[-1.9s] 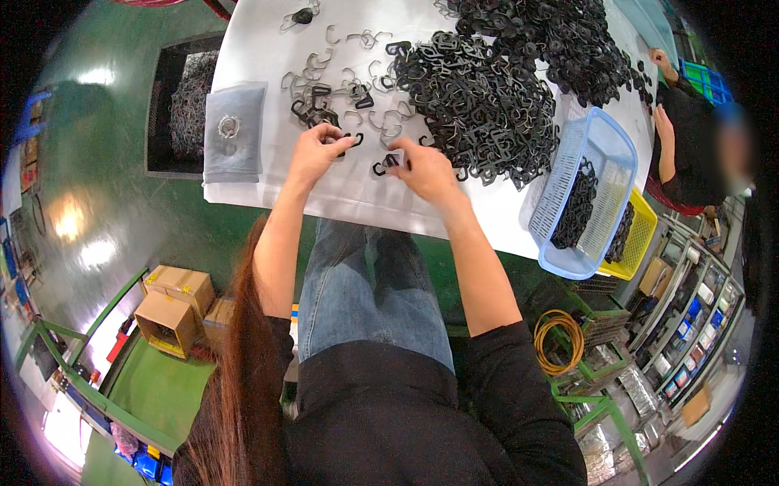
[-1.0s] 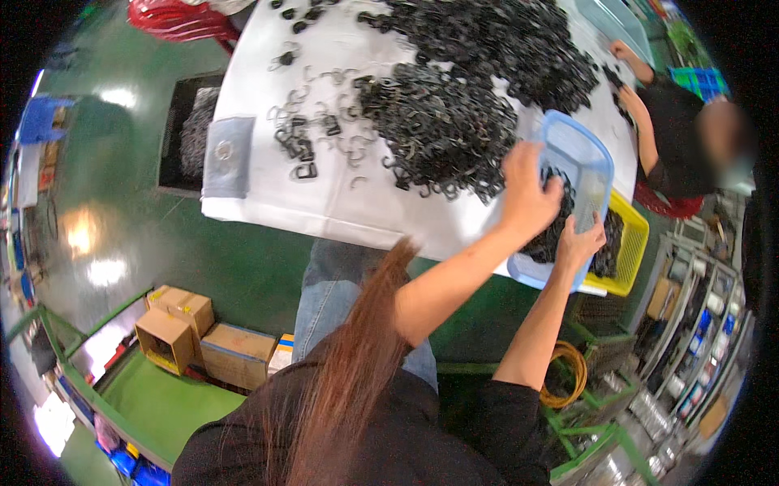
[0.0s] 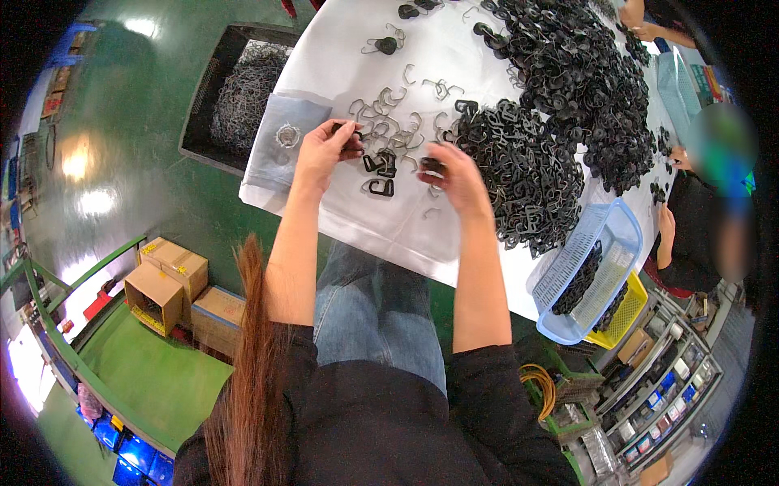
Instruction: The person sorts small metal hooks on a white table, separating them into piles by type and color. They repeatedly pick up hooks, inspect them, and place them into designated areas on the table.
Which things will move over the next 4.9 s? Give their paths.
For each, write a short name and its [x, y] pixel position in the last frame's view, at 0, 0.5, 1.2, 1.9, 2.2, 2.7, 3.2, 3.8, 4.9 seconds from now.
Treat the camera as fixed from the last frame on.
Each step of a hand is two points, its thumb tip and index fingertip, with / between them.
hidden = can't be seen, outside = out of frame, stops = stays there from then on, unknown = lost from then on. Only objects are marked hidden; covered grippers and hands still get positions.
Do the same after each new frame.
bunch of black plastic hooks: [431, 166] [414, 160] [462, 181] [437, 184] [426, 199] [551, 276] [588, 269] hidden hidden
bunch of black plastic hooks: [346, 135] [340, 145] [343, 175] [382, 193] hidden hidden hidden hidden hidden
pile of silver metal hooks: [389, 119] [389, 119] [389, 119] [389, 119] [389, 119] [389, 119] [382, 136] [383, 143] [365, 135]
pile of mixed black and metal hooks: [519, 173] [519, 173] [519, 173] [519, 173] [519, 173] [519, 173] [519, 173] [519, 173] [491, 176]
left hand: [351, 124]/[358, 126] [346, 138]/[333, 132] [358, 152]/[361, 149] [383, 203]/[377, 195] [410, 206]/[404, 198] [499, 187]/[500, 171] [407, 139]/[420, 114] [400, 150]/[417, 131] [434, 159]/[436, 135]
right hand: [433, 146]/[428, 148] [396, 164]/[400, 155] [461, 169]/[463, 166] [438, 175]/[437, 171] [428, 179]/[417, 180] [573, 254]/[563, 250] [580, 266]/[596, 262] [406, 163]/[420, 136] [495, 154]/[499, 140]

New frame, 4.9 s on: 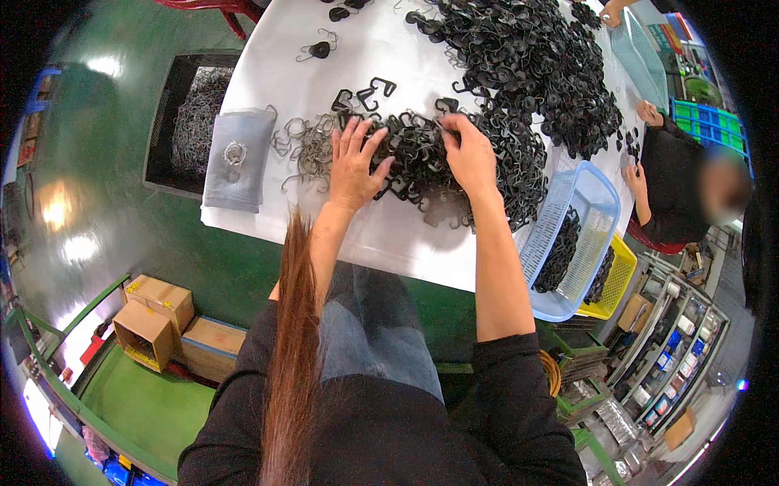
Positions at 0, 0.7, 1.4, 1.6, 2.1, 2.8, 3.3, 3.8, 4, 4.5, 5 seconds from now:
bunch of black plastic hooks: hidden hidden [343, 81] [333, 94] [346, 105] [341, 140] [370, 118] [377, 110] [364, 115] [373, 135] [360, 130]
bunch of black plastic hooks: hidden hidden [415, 94] [444, 111] [441, 124] [429, 127] [481, 149] [489, 152] [476, 151] [447, 140] [481, 170]
left hand: [383, 153]/[380, 129] [342, 129]/[339, 109] [346, 81]/[345, 75] [357, 83]/[347, 94] [369, 100]/[370, 109] [345, 114]/[359, 121] [387, 113]/[373, 98] [395, 118]/[392, 112] [374, 88]/[386, 88] [396, 140]/[381, 131] [374, 113]/[375, 127]
right hand: [444, 137]/[445, 122] [424, 117]/[425, 110] [405, 102]/[413, 96] [439, 91]/[431, 101] [424, 111]/[424, 118] [414, 133]/[418, 123] [471, 145]/[474, 135] [492, 144]/[485, 136] [463, 134]/[459, 140] [427, 142]/[437, 136] [479, 156]/[473, 163]

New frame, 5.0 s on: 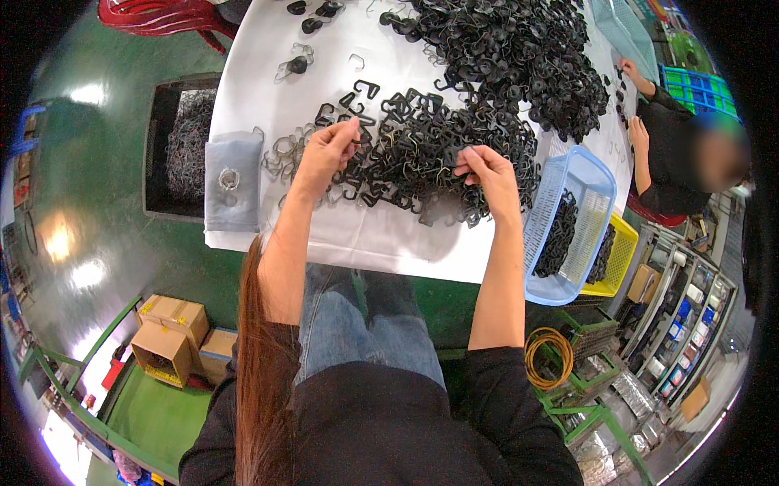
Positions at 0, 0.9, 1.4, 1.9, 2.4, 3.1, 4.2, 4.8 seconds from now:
bunch of black plastic hooks: [346, 143] [335, 137] [296, 137] [317, 119] [301, 128] [307, 148] [540, 226] hidden
bunch of black plastic hooks: [470, 168] [459, 165] [388, 99] [365, 98] [417, 117] [413, 144] [552, 243] hidden
left hand: [357, 125]/[360, 138] [352, 139]/[331, 125] [307, 122]/[312, 114] [334, 120]/[321, 118] [320, 126]/[300, 118] [333, 144]/[323, 151] [554, 233]/[540, 220] [361, 150]/[352, 138]
right hand: [466, 154]/[462, 160] [460, 141]/[455, 137] [373, 107]/[390, 95] [356, 101]/[357, 88] [403, 120]/[401, 117] [408, 146]/[415, 138] [561, 234]/[558, 231] [410, 151]/[414, 136]

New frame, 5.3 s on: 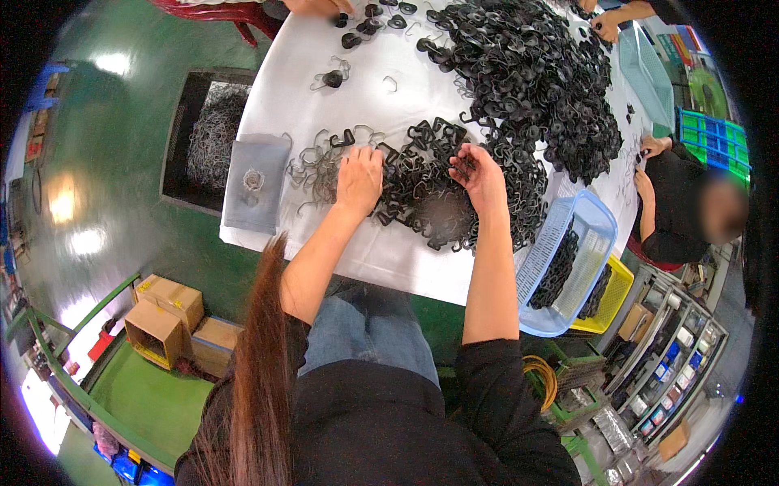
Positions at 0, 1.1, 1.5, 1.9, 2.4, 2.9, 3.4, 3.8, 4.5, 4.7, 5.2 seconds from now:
bunch of black plastic hooks: hidden [409, 130] [419, 129] [383, 139] [410, 135] [399, 139] [407, 139] [417, 169] hidden hidden hidden
bunch of black plastic hooks: [466, 168] [483, 166] [456, 134] [490, 158] [485, 149] [465, 150] [483, 178] [496, 216] hidden hidden hidden
left hand: [380, 169]/[378, 160] [420, 131]/[403, 115] [426, 137]/[416, 122] [391, 114]/[398, 123] [421, 141]/[410, 128] [418, 124]/[417, 129] [424, 153]/[420, 146] [422, 150]/[428, 149] [562, 255]/[555, 223] [423, 157]/[411, 137] [352, 142]/[349, 121]
right hand: [465, 143]/[459, 145] [479, 145]/[476, 145] [447, 141]/[465, 138] [485, 140]/[482, 140] [470, 156]/[473, 151] [454, 161]/[464, 153] [466, 179]/[472, 171] [484, 215]/[485, 209] [568, 275]/[579, 276] [506, 220]/[518, 209] [389, 154]/[398, 146]

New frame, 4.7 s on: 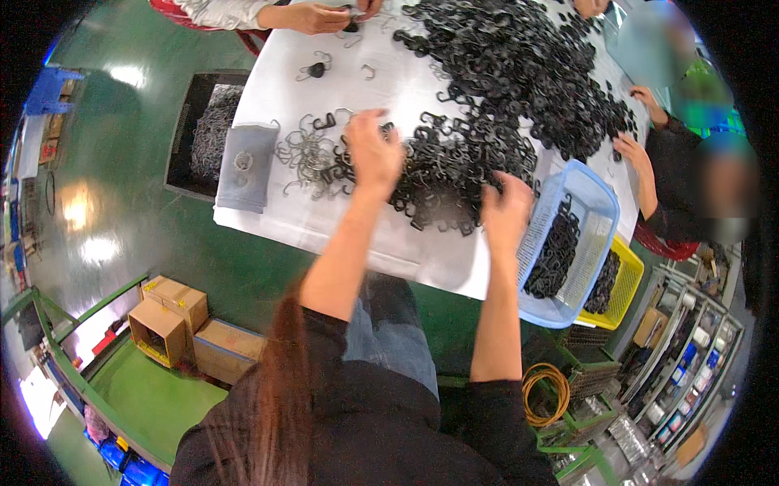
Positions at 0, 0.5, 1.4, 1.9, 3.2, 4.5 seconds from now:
bunch of black plastic hooks: hidden hidden [352, 145] [374, 125] [321, 171] [328, 176]
bunch of black plastic hooks: hidden [374, 138] [408, 127] [428, 145] [416, 132] [405, 163]
left hand: [399, 133]/[386, 114] [337, 129]/[335, 110] [365, 146]/[353, 136] [382, 126]/[365, 118] [334, 147]/[339, 154] [336, 157]/[340, 157]
right hand: [492, 194]/[503, 181] [373, 139]/[382, 132] [396, 128]/[407, 128] [411, 139]/[413, 135] [399, 133]/[406, 134] [389, 158]/[397, 158]

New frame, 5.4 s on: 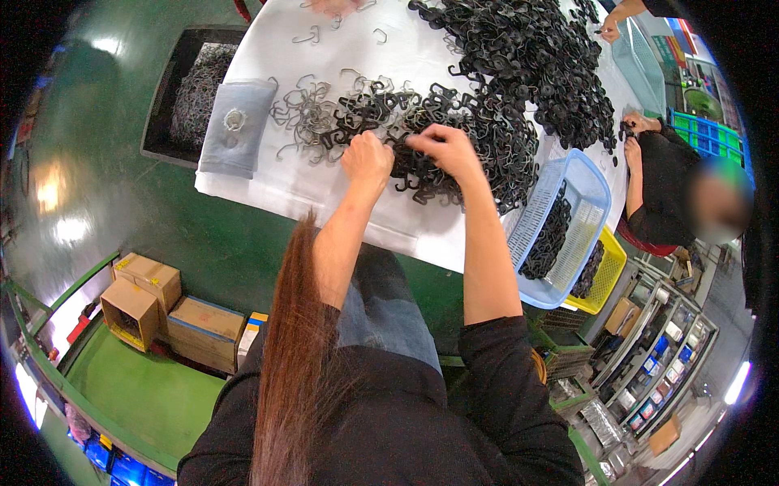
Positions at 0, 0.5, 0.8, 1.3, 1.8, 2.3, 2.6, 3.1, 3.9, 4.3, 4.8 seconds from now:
bunch of black plastic hooks: [371, 152] [334, 151] [359, 128] [372, 117] [352, 116] [329, 129] [305, 126] [328, 92] [279, 100] [285, 103] [288, 103]
bunch of black plastic hooks: [428, 142] [437, 134] [456, 145] [493, 191] [539, 250] hidden hidden hidden hidden hidden hidden
bunch of black plastic hooks: hidden hidden hidden hidden hidden hidden [371, 98] [423, 118] [391, 114] [374, 102] [335, 98]
left hand: [385, 147]/[374, 148] [350, 133]/[348, 135] [375, 127]/[368, 120] [394, 115]/[384, 112] [376, 116]/[363, 115] [326, 101]/[338, 103] [306, 102]/[320, 96] [343, 89]/[330, 86] [272, 81]/[295, 85] [299, 89]/[299, 93] [292, 104]/[278, 97]
right hand: [419, 139]/[423, 136] [420, 132]/[427, 133] [443, 132]/[446, 141] [491, 168]/[482, 174] [550, 228]/[539, 226] [527, 188]/[538, 176] [366, 114]/[380, 92] [418, 116]/[418, 108] [389, 114]/[391, 110] [357, 115]/[371, 102] [326, 111]/[328, 85]

